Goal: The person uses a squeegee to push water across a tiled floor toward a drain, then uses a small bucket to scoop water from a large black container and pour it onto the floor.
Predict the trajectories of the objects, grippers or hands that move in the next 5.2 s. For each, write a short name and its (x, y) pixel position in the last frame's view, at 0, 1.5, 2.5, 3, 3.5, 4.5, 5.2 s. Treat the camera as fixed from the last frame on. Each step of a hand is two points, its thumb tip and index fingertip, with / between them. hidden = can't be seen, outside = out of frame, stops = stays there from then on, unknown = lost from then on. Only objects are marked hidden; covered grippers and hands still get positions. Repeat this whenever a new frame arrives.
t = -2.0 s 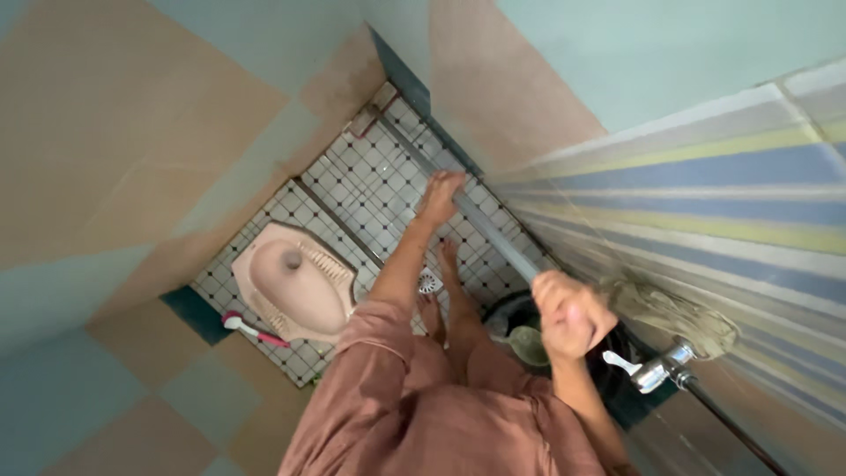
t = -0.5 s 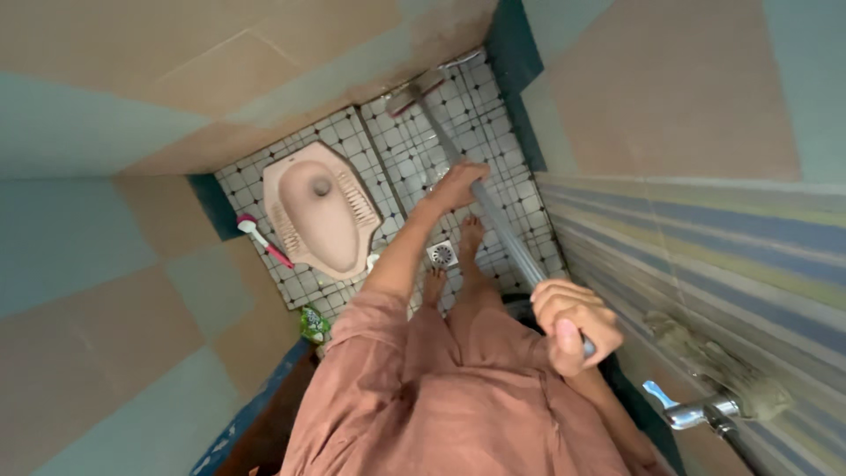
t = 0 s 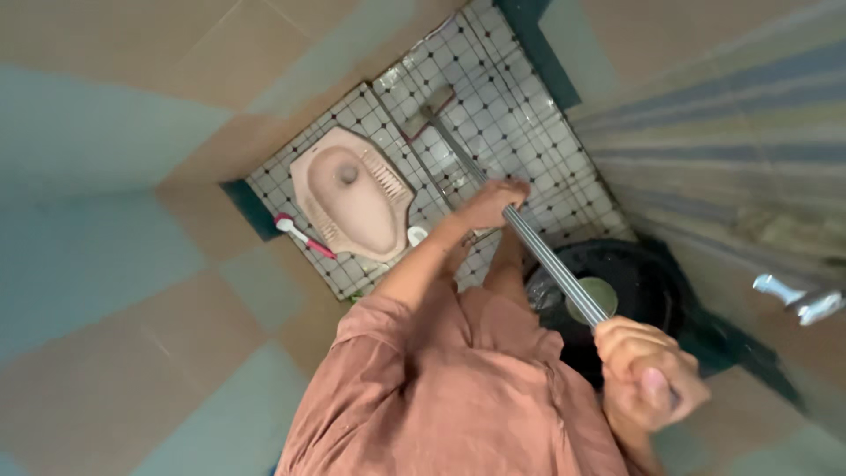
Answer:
long-handled floor squeegee brush: (513, 218) (426, 241) (437, 244) (413, 237) (414, 237) (430, 231) (426, 230)
left hand: (513, 217)/(505, 212) (429, 214)/(429, 213) (440, 221)/(441, 219) (417, 216)/(419, 214) (421, 215)/(418, 211) (435, 203)/(434, 201) (432, 208)/(429, 203)
right hand: (643, 367)/(627, 373) (445, 378)/(453, 386) (442, 401)/(458, 409) (415, 393)/(430, 400) (414, 390)/(433, 396) (413, 378)/(431, 387) (422, 389)/(441, 395)

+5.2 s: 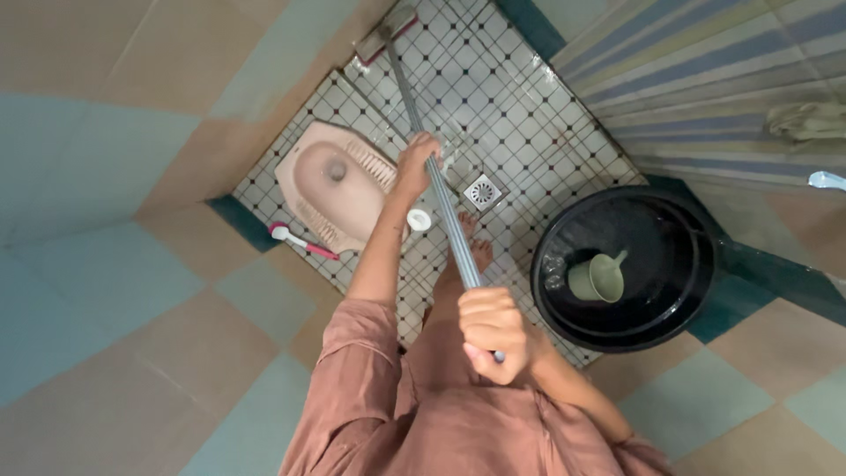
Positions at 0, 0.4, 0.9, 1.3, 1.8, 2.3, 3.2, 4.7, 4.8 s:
long-handled floor squeegee brush: (438, 181) (456, 198) (444, 203) (446, 183) (437, 178) (450, 165) (439, 171) (428, 171) (432, 161)
left hand: (437, 163)/(432, 158) (455, 181)/(451, 175) (446, 179)/(440, 179) (449, 163)/(443, 161) (437, 158)/(428, 155) (455, 143)/(445, 137) (445, 152)/(435, 146) (430, 150)/(427, 146) (436, 145)/(432, 140)
right hand: (469, 344)/(491, 346) (525, 368)/(544, 369) (499, 375)/(527, 374) (516, 311)/(517, 321) (497, 312)/(506, 320) (491, 325)/(503, 326) (469, 349)/(489, 346) (464, 330)/(483, 330) (449, 333)/(471, 333)

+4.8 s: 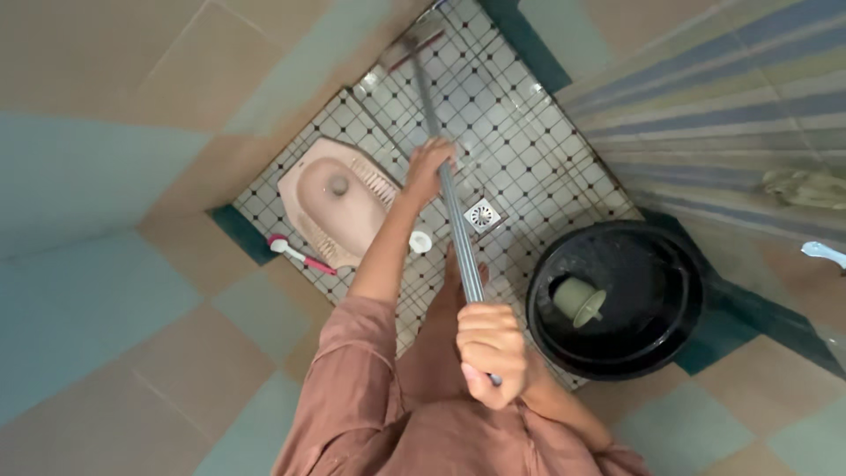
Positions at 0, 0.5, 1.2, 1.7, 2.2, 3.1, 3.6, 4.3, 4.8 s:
long-handled floor squeegee brush: (449, 189) (438, 192) (496, 251) (534, 297) (567, 325) (474, 311) (431, 296) (371, 301) (303, 321)
left hand: (450, 170)/(447, 165) (444, 173)/(436, 170) (504, 241)/(498, 236) (533, 263)/(529, 262) (562, 281)/(553, 280) (471, 253)/(464, 253) (432, 244)/(429, 239) (396, 245)/(394, 240) (347, 265)/(339, 266)
right hand: (465, 365)/(485, 366) (502, 360)/(512, 358) outside/(635, 466) outside outside outside outside outside outside

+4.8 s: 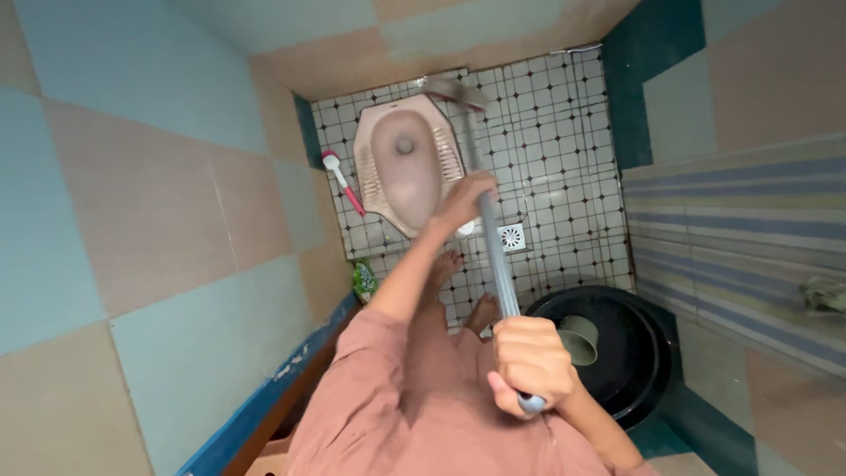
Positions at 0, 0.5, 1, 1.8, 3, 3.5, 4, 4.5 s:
long-handled floor squeegee brush: (488, 214) (426, 204) (557, 248) (622, 312) (666, 379) (686, 350) (659, 323) (696, 363)
left hand: (490, 199)/(485, 196) (419, 190)/(421, 182) (551, 242)/(547, 236) (602, 281)/(592, 281) (629, 334)/(624, 334) (653, 318)/(641, 308) (629, 300)/(624, 286) (652, 327)/(648, 324)
right hand: (490, 366)/(515, 374) (500, 314)/(511, 329) (575, 396)/(600, 413) outside outside outside (717, 473)/outside outside

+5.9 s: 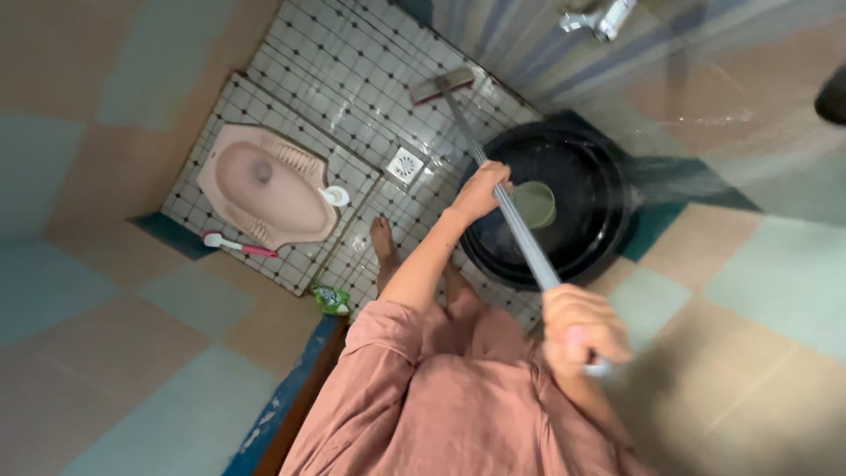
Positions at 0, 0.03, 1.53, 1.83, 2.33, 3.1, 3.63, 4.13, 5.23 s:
long-handled floor squeegee brush: (506, 202) (510, 204) (513, 207) (554, 228) (536, 211) (510, 183) (429, 117) outside outside
left hand: (511, 195)/(502, 193) (514, 201)/(507, 197) (508, 191)/(504, 188) (547, 212)/(545, 206) (528, 192)/(524, 191) (499, 167)/(497, 162) (433, 105)/(421, 103) (278, 9)/outside (285, 101)/(280, 91)
right hand: (576, 326)/(579, 336) (590, 327)/(591, 338) (640, 316)/(630, 329) (677, 368)/(664, 379) (671, 334)/(658, 344) (625, 286)/(613, 294) (507, 161)/(505, 187) outside (389, 5)/(382, 7)

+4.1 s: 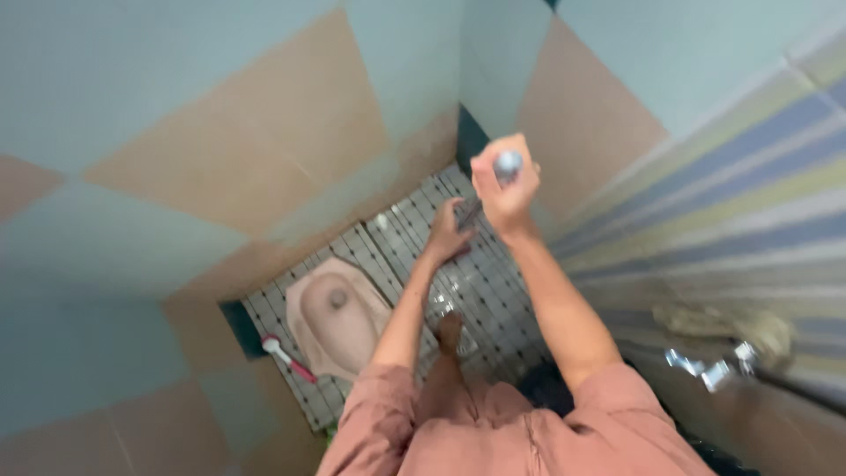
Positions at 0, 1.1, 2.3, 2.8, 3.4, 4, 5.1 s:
long-handled floor squeegee brush: (471, 212) (455, 123) (455, 123) hidden hidden hidden hidden
pale green plastic water dipper: outside outside outside outside (604, 459) (590, 442) outside
left hand: (473, 231)/(459, 202) (441, 283)/(437, 273) (507, 465)/(503, 454) (495, 447)/(493, 440) (482, 451)/(481, 443) (486, 471)/(486, 461) outside
right hand: (477, 157)/(490, 163) (543, 245)/(535, 244) (812, 454)/(794, 453) (637, 444)/(643, 444) outside (582, 466)/(586, 470) outside

